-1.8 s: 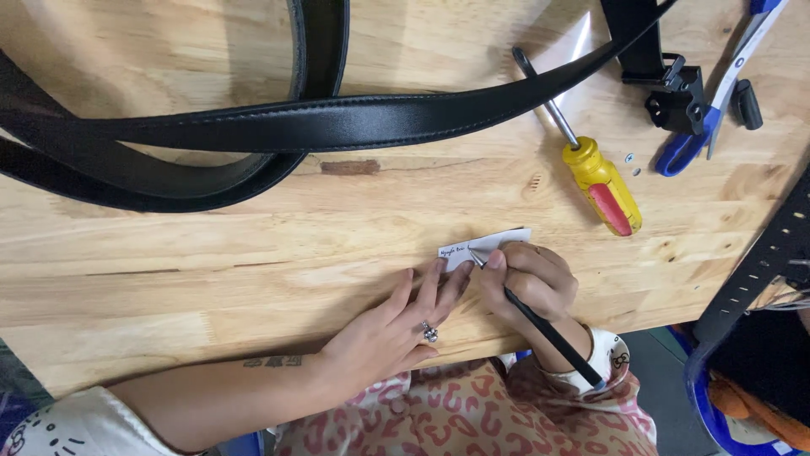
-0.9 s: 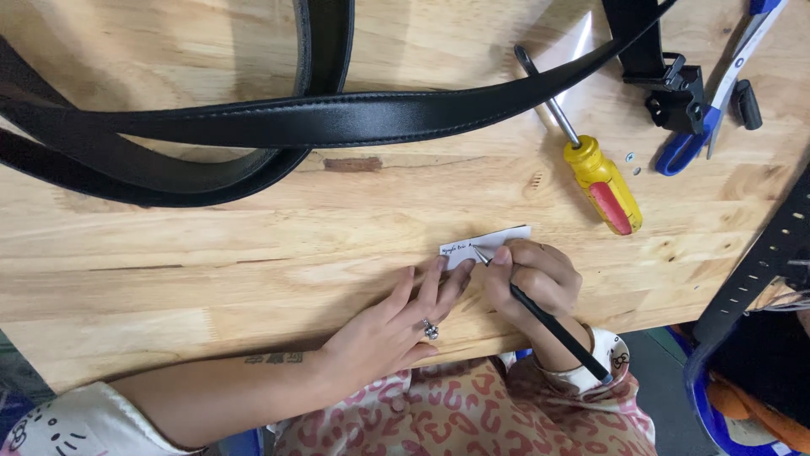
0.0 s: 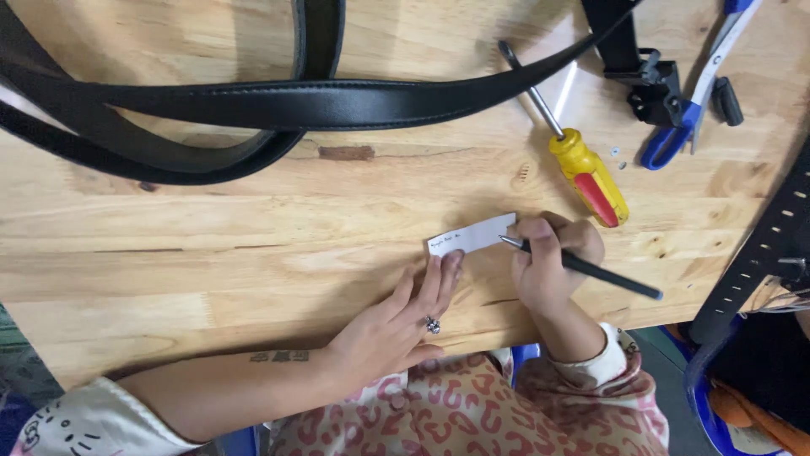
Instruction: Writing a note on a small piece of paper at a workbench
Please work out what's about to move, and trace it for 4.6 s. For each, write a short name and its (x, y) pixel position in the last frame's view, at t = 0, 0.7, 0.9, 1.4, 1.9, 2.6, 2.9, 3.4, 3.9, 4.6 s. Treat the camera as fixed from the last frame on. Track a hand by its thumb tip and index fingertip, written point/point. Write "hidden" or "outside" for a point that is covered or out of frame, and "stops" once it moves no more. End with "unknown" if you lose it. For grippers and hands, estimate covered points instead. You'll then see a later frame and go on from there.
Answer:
black pen with silver tip: (581, 266) (603, 276) (600, 276) (544, 287) (545, 283) (538, 285) stops
left hand: (441, 351)/(463, 268) (492, 323)/(488, 253) (488, 306)/(481, 250) (495, 320)/(487, 250) (498, 322)/(483, 248) (476, 288)/(480, 247) (476, 290)/(484, 249) (472, 293)/(484, 250) (468, 283)/(468, 246) (473, 289)/(488, 247)
right hand: (539, 221)/(542, 252) (606, 249)/(575, 247) (581, 251)/(588, 248) (503, 272)/(503, 264) (484, 243)/(506, 253) (490, 233)/(519, 258) (485, 233)/(518, 262) stops

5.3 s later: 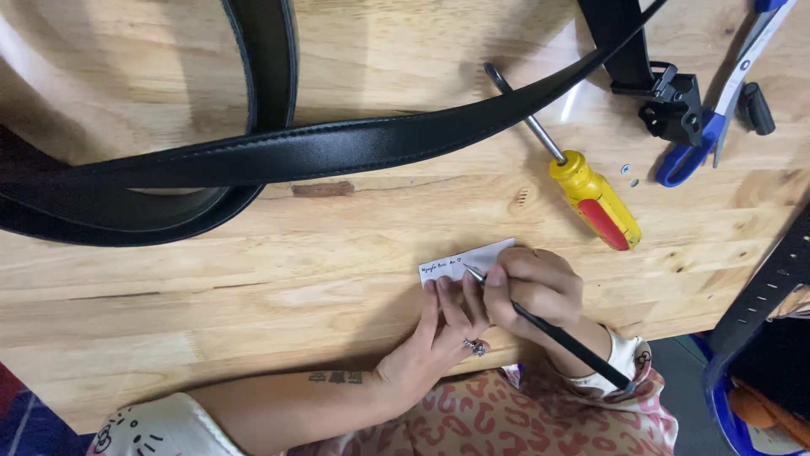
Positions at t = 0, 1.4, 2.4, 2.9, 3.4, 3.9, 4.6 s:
left hand: (473, 325)/(469, 280) (451, 300)/(467, 277) (469, 319)/(470, 279) (483, 328)/(471, 279) (463, 313)/(467, 276) (462, 311)/(466, 278) (469, 320)/(467, 278)
right hand: (492, 267)/(522, 296) (490, 270)/(516, 306) (484, 269)/(512, 304) (487, 269)/(512, 302) (491, 262)/(515, 297) (483, 266)/(507, 299) (484, 267)/(505, 298)

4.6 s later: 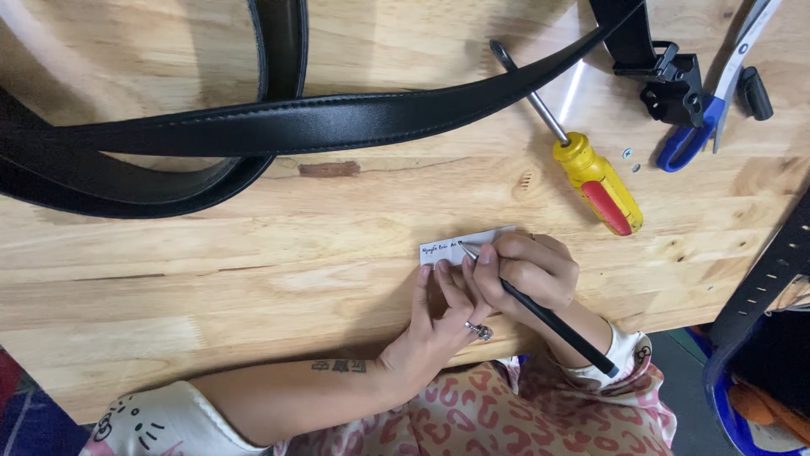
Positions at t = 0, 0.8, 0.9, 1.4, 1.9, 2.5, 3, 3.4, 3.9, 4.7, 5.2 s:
black pen with silver tip: (539, 309) (539, 310) (539, 310) (539, 312) (588, 283) (555, 299) (538, 286) (576, 290) (555, 304) (550, 306) (567, 301)
left hand: (472, 302)/(469, 260) (467, 297)/(464, 261) (476, 304)/(467, 260) (470, 301)/(468, 261) (455, 285)/(482, 258) (496, 349)/(487, 258) (499, 318)/(472, 264) (443, 274)/(470, 252) (443, 272)/(472, 252) (461, 283)/(486, 254) (472, 293)/(480, 252)
right hand: (486, 247)/(507, 278) (485, 246)/(506, 277) (484, 245)/(505, 278) (487, 248)/(507, 279) (547, 238)/(566, 266) (504, 261)/(518, 263) (481, 266)/(508, 257) (552, 266)/(528, 277) (504, 251)/(532, 280) (502, 250)/(535, 279) (493, 262)/(513, 266)

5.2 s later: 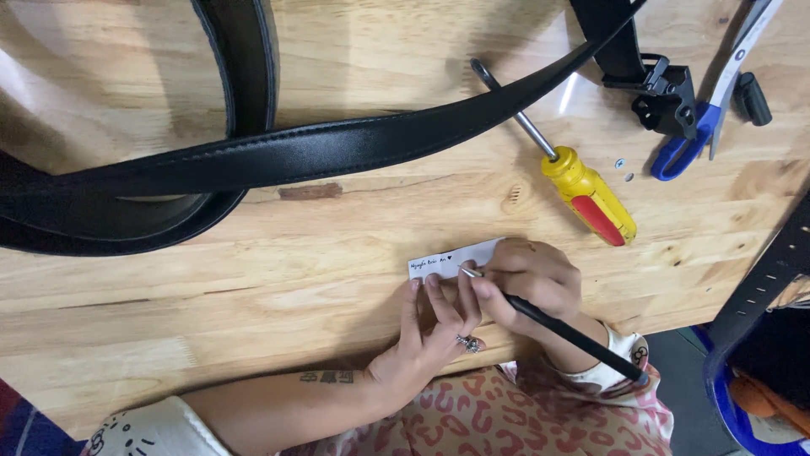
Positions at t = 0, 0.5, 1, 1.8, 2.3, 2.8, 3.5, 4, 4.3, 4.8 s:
black pen with silver tip: (553, 324) (530, 331) stops
left hand: (459, 311)/(467, 269) (450, 306)/(467, 271) (452, 307)/(461, 271) (442, 295)/(470, 267) (478, 318)/(465, 271) (455, 309)/(465, 269) (461, 319)/(472, 273) (477, 342)/(465, 272) (479, 341)/(472, 274) (448, 302)/(469, 269)
right hand: (478, 283)/(499, 286) (473, 264)/(501, 294) (468, 263)/(501, 298) (467, 263)/(500, 298) (472, 259)/(503, 297) (471, 263)/(503, 300) (470, 263)/(502, 300) (477, 260)/(502, 297) (472, 261)/(505, 299) (476, 259)/(512, 302)

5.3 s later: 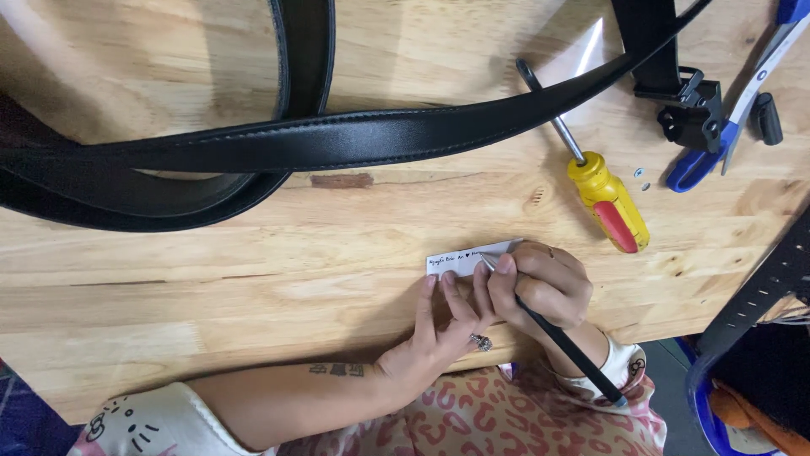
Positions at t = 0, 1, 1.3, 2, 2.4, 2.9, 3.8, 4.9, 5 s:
black pen with silver tip: (553, 331) (553, 332) (559, 329) (552, 332) (559, 324) (586, 318) (559, 327) stops
left hand: (483, 339)/(487, 269) (485, 338)/(487, 269) (493, 324)/(488, 270) (488, 338)/(488, 272) (490, 331)/(484, 270) (456, 289)/(488, 264) (470, 304)/(485, 264) (487, 335)/(492, 267) (489, 332)/(493, 266)
right hand: (505, 259)/(534, 301) (507, 257)/(536, 301) (514, 256)/(532, 297) (509, 258)/(536, 303) (509, 257)/(536, 296) (529, 256)/(551, 289) (513, 256)/(538, 298) stops

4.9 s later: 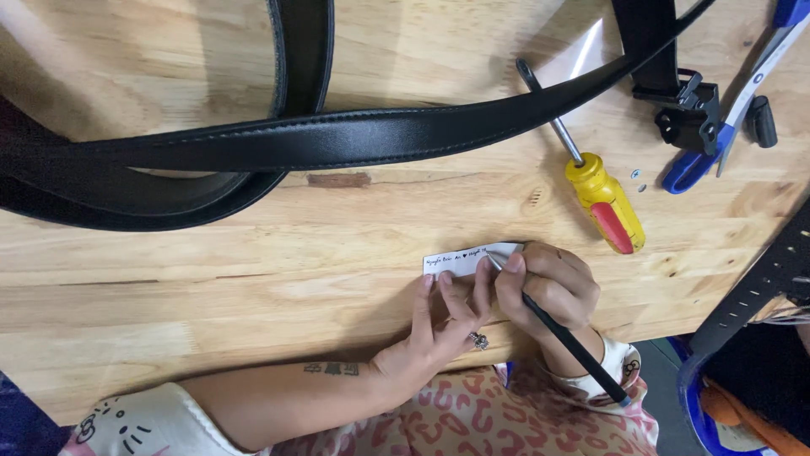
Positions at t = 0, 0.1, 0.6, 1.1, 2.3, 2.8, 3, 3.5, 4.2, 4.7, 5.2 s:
black pen with silver tip: (557, 331) (559, 330) (559, 330) (560, 329) (604, 307) (568, 328) (556, 329) (552, 332) (552, 333) (562, 329) (556, 332)
left hand: (483, 334)/(489, 267) (485, 331)/(490, 265) (454, 292)/(486, 262) (488, 333)/(490, 265) (434, 280)/(499, 269) (470, 305)/(482, 264) (468, 302)/(483, 264) (467, 303)/(481, 268) (476, 316)/(483, 269) (464, 304)/(485, 267) (474, 312)/(487, 271)
right hand: (516, 254)/(537, 299) (516, 256)/(538, 299) (519, 252)/(541, 299) (520, 253)/(541, 298) (546, 254)/(570, 287) (517, 261)/(543, 296) (513, 262)/(534, 298) (511, 258)/(534, 300) (513, 255)/(531, 300) (520, 259)/(543, 300) (517, 257)/(538, 302)

